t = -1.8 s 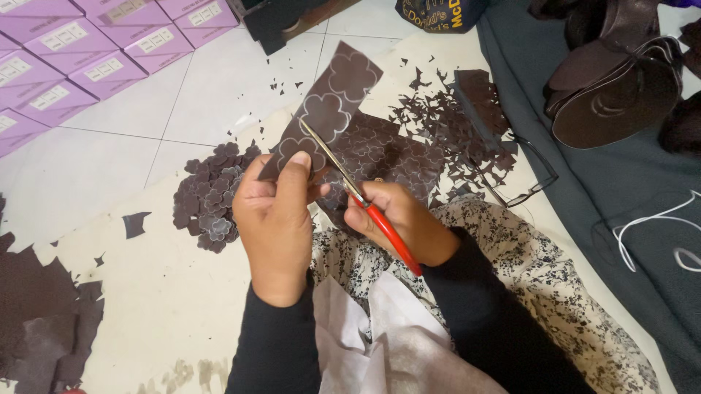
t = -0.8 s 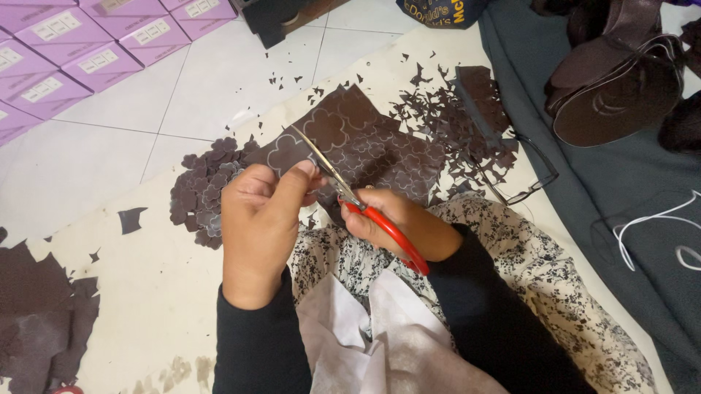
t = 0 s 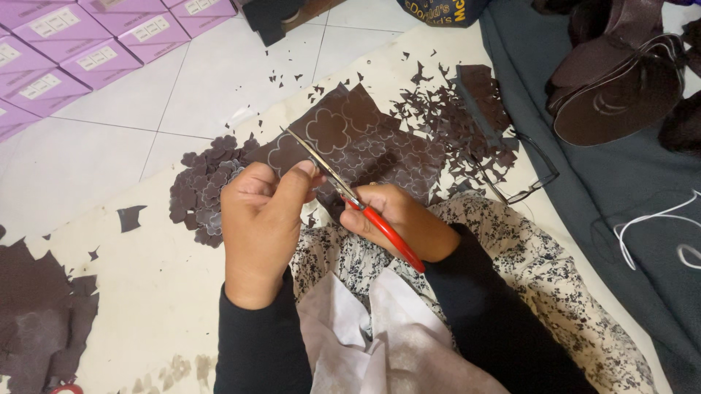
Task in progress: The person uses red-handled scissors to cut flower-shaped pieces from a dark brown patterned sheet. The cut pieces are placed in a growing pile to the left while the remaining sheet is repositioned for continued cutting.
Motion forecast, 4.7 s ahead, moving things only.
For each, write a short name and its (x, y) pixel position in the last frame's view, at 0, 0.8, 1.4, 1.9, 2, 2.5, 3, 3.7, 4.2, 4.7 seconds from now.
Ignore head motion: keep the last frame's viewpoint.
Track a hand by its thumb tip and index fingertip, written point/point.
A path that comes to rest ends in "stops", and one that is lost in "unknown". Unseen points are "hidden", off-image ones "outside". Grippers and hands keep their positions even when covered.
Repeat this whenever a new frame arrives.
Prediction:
red-handled scissors: (359, 204) (361, 201) (366, 200) (360, 198) (360, 198) (362, 199) (363, 201) (363, 198) (366, 186) (364, 188)
brown strip with flower outlines: (324, 132) (327, 123) (327, 124) (319, 120) (319, 119) (322, 125) (325, 136) (336, 145) (361, 129) (376, 146)
left hand: (305, 166)/(310, 184) (313, 165)/(302, 168) (318, 165)/(320, 162) (318, 159)/(320, 157) (318, 158)/(319, 157) (311, 162)/(313, 156) (305, 167)/(311, 165) (312, 168)/(316, 168) (329, 153)/(335, 150) (312, 151)/(319, 146)
right hand: (342, 217)/(363, 230) (343, 223)/(356, 224) (348, 220)/(365, 224) (342, 206)/(349, 216) (344, 206)/(336, 206) (343, 212)/(359, 223) (343, 214)/(366, 225) (347, 214)/(362, 222) (350, 195)/(362, 208) (349, 198)/(356, 207)

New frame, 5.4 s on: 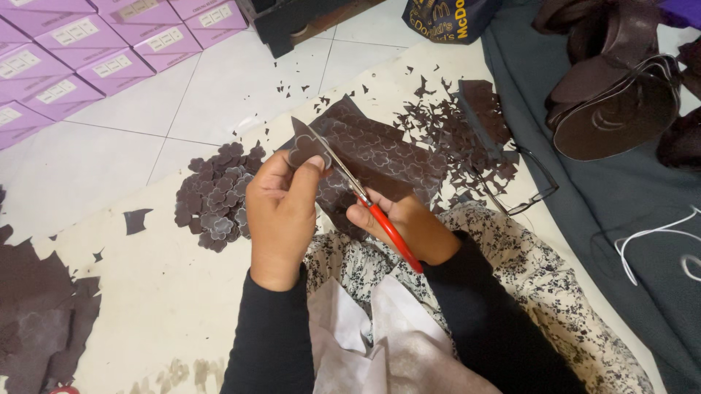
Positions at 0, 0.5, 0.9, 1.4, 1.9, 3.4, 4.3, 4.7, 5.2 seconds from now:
red-handled scissors: (367, 201) (367, 199) (368, 196) (368, 194) (366, 196) (361, 203) (364, 197) (370, 161) (368, 165)
brown strip with flower outlines: (378, 175) (376, 174) (381, 159) (367, 130) (362, 139) (331, 211) (331, 211) (331, 211) hidden
brown flower cutout: (309, 151) (313, 153) (323, 156) (327, 153) (316, 155) (310, 164) (309, 155) (322, 106) (323, 118)
left hand: (315, 161)/(323, 157) (320, 161)/(324, 157) (327, 156)/(322, 154) (330, 151)/(322, 157) (321, 151)/(327, 149) (320, 168)/(318, 164) (319, 158)/(324, 160) (324, 118)/(332, 120) (329, 131)/(336, 128)
right hand: (354, 218)/(356, 187) (356, 211)/(356, 203) (350, 203)/(346, 209) (350, 199)/(341, 193) (348, 206)/(366, 224) (340, 223)/(355, 223) (349, 205)/(366, 224) (352, 163)/(374, 188) (353, 169)/(378, 196)

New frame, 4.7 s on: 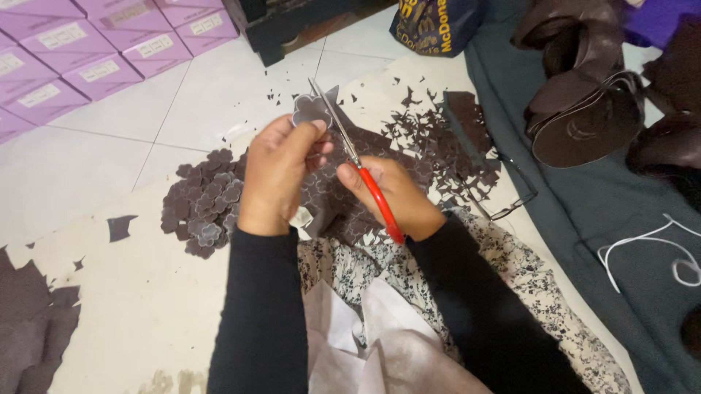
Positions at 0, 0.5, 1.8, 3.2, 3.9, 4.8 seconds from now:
red-handled scissors: (359, 166) (358, 170) (358, 189) (359, 194) (358, 189) (354, 197)
brown flower cutout: (313, 113) (315, 124) (311, 142) (310, 150) (321, 145) (299, 154)
left hand: (315, 124)/(323, 126) (320, 136)/(327, 134) (316, 148)/(324, 145) (314, 156)/(322, 154) (324, 148)/(325, 154) (303, 149)/(309, 147)
right hand: (342, 168)/(364, 193) (344, 173)/(367, 200) (341, 196)/(357, 210) (344, 206)/(353, 215) (342, 193)/(337, 200) (339, 203)/(359, 220)

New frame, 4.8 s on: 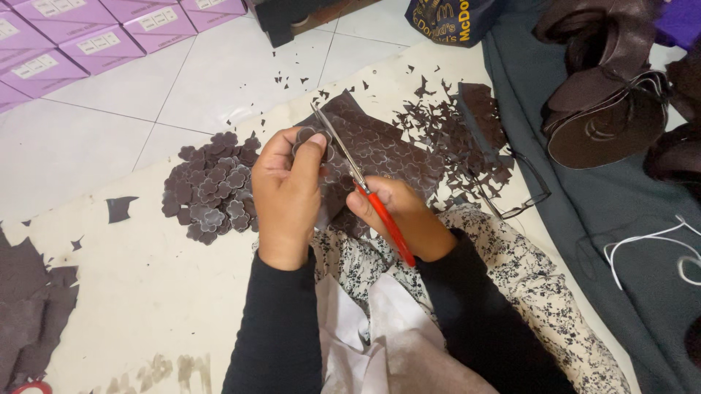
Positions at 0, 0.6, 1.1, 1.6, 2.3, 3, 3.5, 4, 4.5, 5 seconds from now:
red-handled scissors: (366, 190) (368, 190) (371, 187) (373, 177) (395, 176) (403, 175) (398, 178) (394, 178) (402, 141) (410, 148)
brown strip with flower outlines: hidden hidden (332, 207) (332, 207) hidden hidden (334, 209) (328, 194) (340, 159) (336, 152)
brown flower cutout: (312, 143) (321, 147) (314, 148) (319, 145) (360, 193) hidden hidden hidden hidden hidden
left hand: (317, 138)/(323, 137) (330, 143)/(333, 142) (328, 146)/(330, 147) (324, 150)/(332, 143) (350, 185)/(357, 180) (330, 187)/(314, 180) (323, 200)/(317, 197) (322, 189)/(324, 188) (337, 168)/(337, 149) (339, 167)/(347, 171)
right hand: (351, 197)/(369, 214) (350, 197)/(361, 211) (358, 201)/(376, 216) (362, 187)/(377, 209) (381, 182)/(394, 206) (395, 168)/(392, 195) (385, 175)/(388, 201) (378, 181)/(384, 204) (378, 145)/(371, 158) (370, 168)/(380, 164)

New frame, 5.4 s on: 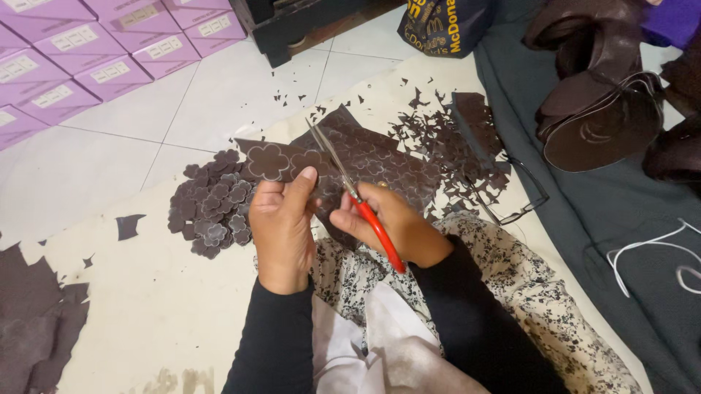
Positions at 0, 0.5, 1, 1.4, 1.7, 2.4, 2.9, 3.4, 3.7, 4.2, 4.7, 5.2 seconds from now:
red-handled scissors: (356, 197) (346, 205) (345, 206) (353, 208) (351, 209) (352, 210) (352, 213) (355, 214) (356, 212) (353, 204) stops
brown strip with flower outlines: (285, 163) (272, 159) (274, 161) (271, 156) (273, 152) (277, 149) (282, 153) (283, 154) (288, 156) (295, 168) (292, 171) (291, 174)
left hand: (305, 172)/(302, 170) (298, 167)/(291, 164) (300, 167)/(293, 164) (297, 170)/(286, 156) (294, 167)/(279, 153) (302, 175)/(282, 147) (310, 181)/(295, 164) (303, 174)/(293, 162) (309, 174)/(300, 164) (318, 170)/(308, 161) (315, 172)/(307, 165) (314, 172)/(309, 168)
right hand: (334, 219)/(344, 219) (327, 219)/(338, 224) (331, 212)/(340, 228) (338, 221)/(349, 232) (337, 223)/(349, 233) (336, 224)/(352, 233) (335, 229)/(355, 237) (338, 229)/(354, 237) (337, 227)/(350, 235) (335, 207)/(346, 221) (338, 215)/(334, 225) (337, 210)/(345, 225)

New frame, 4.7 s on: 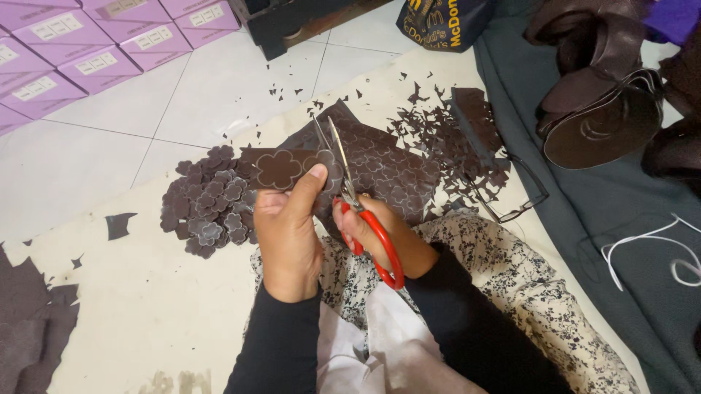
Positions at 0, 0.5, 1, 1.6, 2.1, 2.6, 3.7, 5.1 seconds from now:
brown strip with flower outlines: (292, 170) (291, 172) (279, 156) (303, 140) (315, 142) (314, 143) (314, 152) (312, 143)
left hand: (317, 171)/(308, 164) (315, 170)/(311, 167) (297, 166)/(289, 163) (313, 166)/(304, 146) (318, 169)/(311, 149) (316, 171)/(302, 148) (308, 176)/(294, 164) (317, 165)/(322, 164)
right hand: (340, 216)/(336, 225) (340, 210)/(346, 225) (340, 212)/(361, 234) (340, 218)/(353, 224) (346, 222)/(361, 228) (347, 215)/(372, 231) (346, 224)/(367, 233) (343, 217)/(360, 229)

